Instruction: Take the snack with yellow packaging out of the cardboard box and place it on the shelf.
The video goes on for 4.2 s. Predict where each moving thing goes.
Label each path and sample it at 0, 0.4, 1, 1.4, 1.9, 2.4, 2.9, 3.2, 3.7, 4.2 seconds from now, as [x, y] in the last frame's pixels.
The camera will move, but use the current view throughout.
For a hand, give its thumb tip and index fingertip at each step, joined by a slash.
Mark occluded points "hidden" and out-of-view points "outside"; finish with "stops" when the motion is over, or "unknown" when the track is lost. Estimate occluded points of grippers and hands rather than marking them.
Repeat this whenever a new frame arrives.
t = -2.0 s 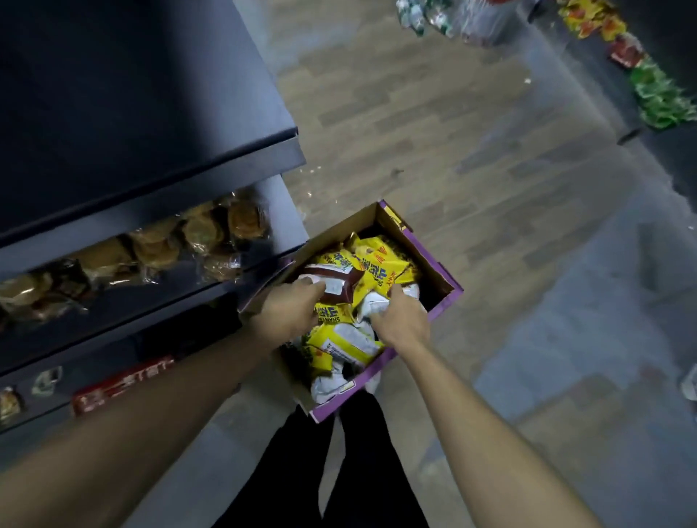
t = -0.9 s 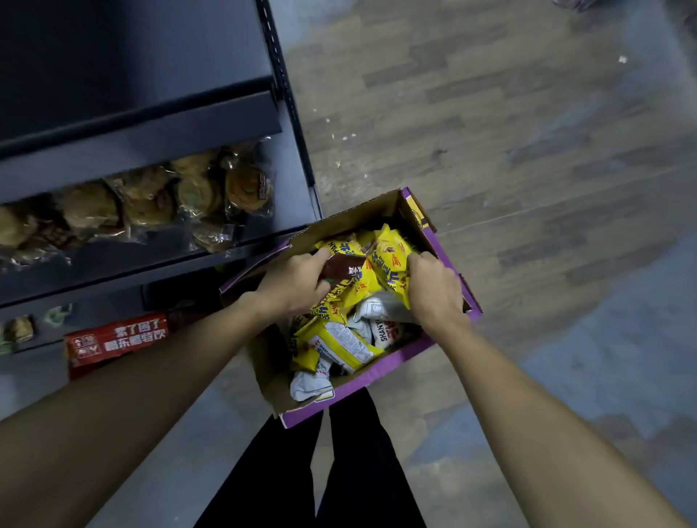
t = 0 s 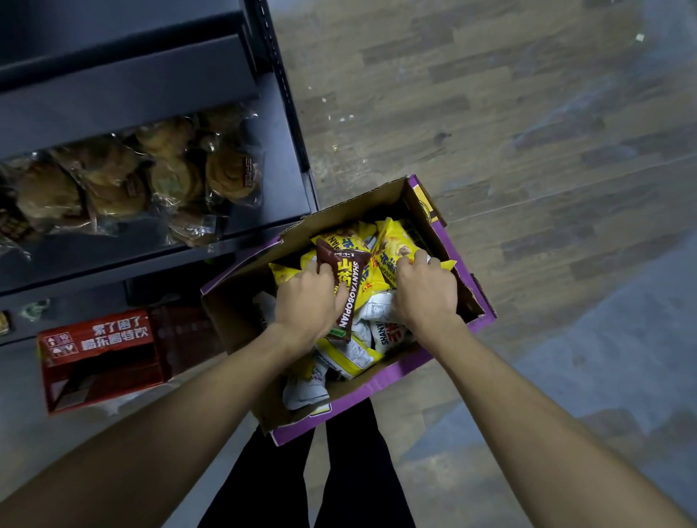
brown snack bag: [344, 287] [331, 280] [316, 278] [320, 283] [320, 283] [329, 278] [320, 281] [307, 288] [62, 375] hidden
yellow snack bag: [401, 253] [400, 250] [414, 279] [384, 274] [377, 266] [392, 271] [388, 261] [384, 270] [196, 330] hidden
left hand: [346, 278]/[326, 278] [342, 292]/[313, 274] [320, 292]/[297, 271] [325, 295]/[304, 273] [327, 298]/[315, 257] [338, 299]/[320, 251] [328, 299]/[309, 248] [317, 312]/[289, 245] [98, 410]/[30, 321] unknown
right hand: [410, 285]/[410, 260] [412, 266]/[408, 253] [437, 293]/[412, 259] [388, 300]/[388, 253] [354, 293]/[380, 252] [382, 310]/[403, 262] [367, 290]/[399, 246] [358, 308]/[394, 253] [143, 427]/[194, 323] unknown

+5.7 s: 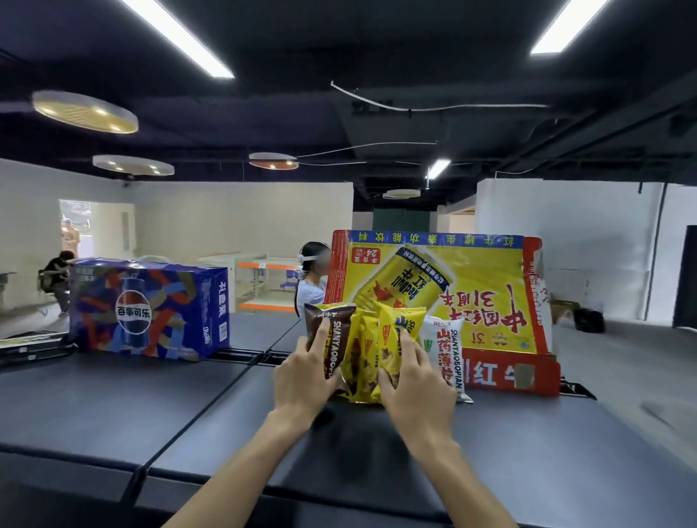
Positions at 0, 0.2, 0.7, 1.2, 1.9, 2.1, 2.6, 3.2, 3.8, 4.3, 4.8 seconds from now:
brown snack bag: [332, 343] [340, 354] [340, 355] [339, 358] [331, 368] [331, 368] [331, 368] [331, 368] [331, 368] [337, 356] [345, 354]
yellow snack bag: [397, 346] [397, 349] [389, 358] [367, 385] outside outside outside outside outside [373, 387] [388, 351]
left hand: [344, 360]/[321, 314] [348, 378]/[330, 324] [349, 386]/[324, 327] [323, 393]/[306, 355] outside outside outside outside outside [328, 395]/[316, 369] [349, 389]/[336, 333]
right hand: [377, 368]/[404, 328] [374, 375]/[401, 337] [367, 393]/[392, 351] [339, 420]/[372, 369] outside outside outside outside outside [350, 422]/[381, 374] [374, 381]/[399, 339]

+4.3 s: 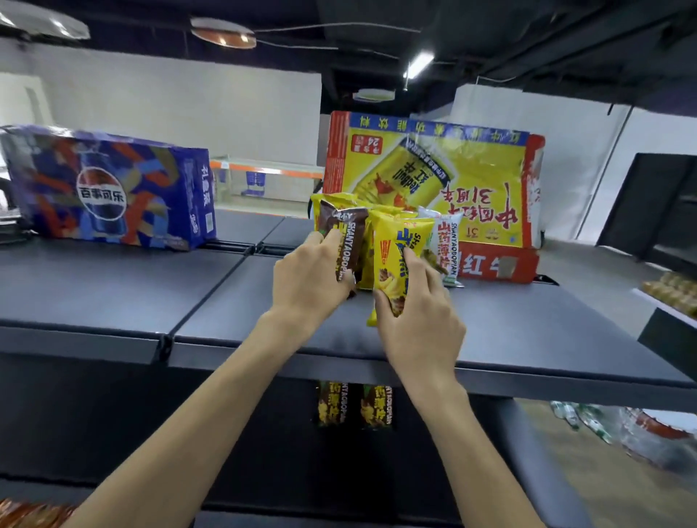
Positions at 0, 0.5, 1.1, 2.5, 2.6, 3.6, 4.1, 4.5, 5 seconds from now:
brown snack bag: [343, 242] [345, 243] [341, 244] [379, 458] [372, 457] [340, 398] [358, 406] [399, 424] hidden
yellow snack bag: [396, 261] [394, 238] [390, 246] [407, 306] [407, 306] hidden hidden hidden hidden
left hand: [350, 270]/[336, 247] [358, 270]/[346, 218] [351, 270]/[342, 220] [397, 506]/[367, 438] [390, 496]/[359, 434] [358, 428]/[333, 385] [357, 431]/[334, 389] outside/[508, 518] outside
right hand: [377, 290]/[409, 247] [380, 265]/[408, 225] [360, 280]/[405, 233] [420, 466]/[434, 457] [420, 460]/[434, 450] [393, 487]/[404, 494] outside outside outside

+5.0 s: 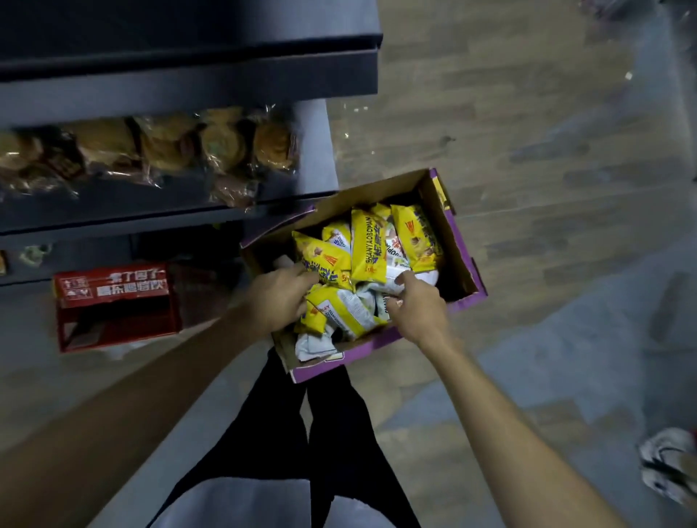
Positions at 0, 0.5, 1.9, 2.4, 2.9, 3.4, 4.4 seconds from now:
yellow snack bag: [323, 260] [321, 262] [336, 274] [337, 265] [345, 270] [316, 273] hidden
yellow snack bag: [368, 247] [363, 247] [382, 266] [380, 263] [378, 267] [373, 268] hidden
left hand: [298, 309]/[309, 290] [306, 278]/[330, 248] [339, 264]/[322, 244] [343, 282]/[326, 243] [348, 289]/[340, 242] [321, 298]/[305, 249] unknown
right hand: [390, 300]/[398, 285] [395, 264]/[361, 223] [375, 262]/[393, 250] [362, 286]/[393, 251] [358, 294]/[381, 257] [352, 295]/[383, 258] unknown

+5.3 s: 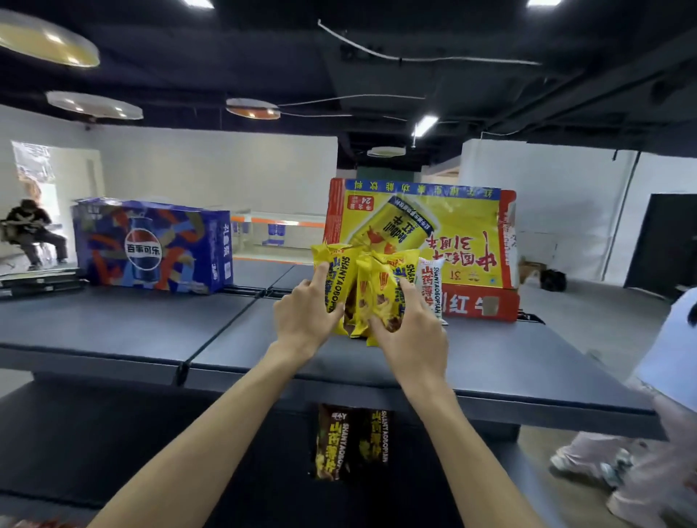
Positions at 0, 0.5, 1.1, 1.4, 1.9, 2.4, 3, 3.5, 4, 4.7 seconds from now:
yellow snack bag: [338, 283] [338, 279] [335, 283] [336, 283] [324, 287] [321, 290] hidden hidden hidden hidden
yellow snack bag: [392, 292] [377, 296] [375, 299] [375, 303] [376, 306] [375, 304] [375, 304] hidden hidden hidden
left hand: [342, 297]/[322, 260] [343, 306]/[324, 264] [342, 304]/[319, 269] [338, 311]/[323, 273] [332, 319]/[320, 274] [384, 313]/[383, 289] outside outside outside outside
right hand: [370, 314]/[403, 276] [351, 325]/[383, 292] [357, 316]/[388, 296] [358, 323]/[383, 295] [356, 324]/[387, 302] [401, 331]/[420, 314] outside outside outside outside

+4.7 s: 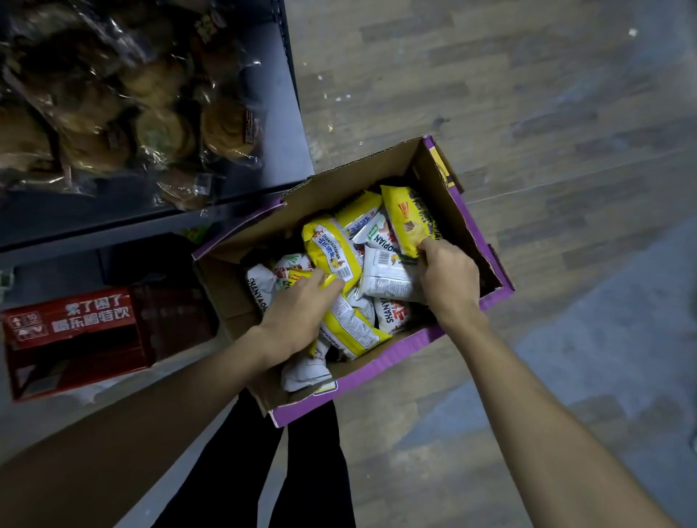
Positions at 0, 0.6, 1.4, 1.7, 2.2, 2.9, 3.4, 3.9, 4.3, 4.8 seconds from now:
yellow snack bag: [332, 250] [333, 251] [342, 253] [347, 258] [355, 247] [352, 273] [351, 276] [339, 264] [311, 277] hidden
yellow snack bag: [409, 221] [382, 246] [382, 243] [385, 242] [392, 239] [407, 259] [406, 254] [401, 242] [415, 262] [1, 325]
left hand: [314, 308]/[337, 283] [324, 243]/[308, 236] [324, 250]/[324, 240] [336, 270]/[340, 260] [353, 266]/[353, 240] [349, 294]/[350, 260] [351, 295]/[349, 250] [339, 280]/[335, 237] [313, 307]/[303, 240] outside
right hand: [430, 259]/[429, 256] [387, 266]/[394, 232] [386, 274]/[395, 233] [384, 272]/[393, 234] [392, 270]/[402, 231] [381, 285]/[421, 236] [384, 286]/[416, 239] [383, 276]/[412, 227] [382, 310]/[432, 236] outside

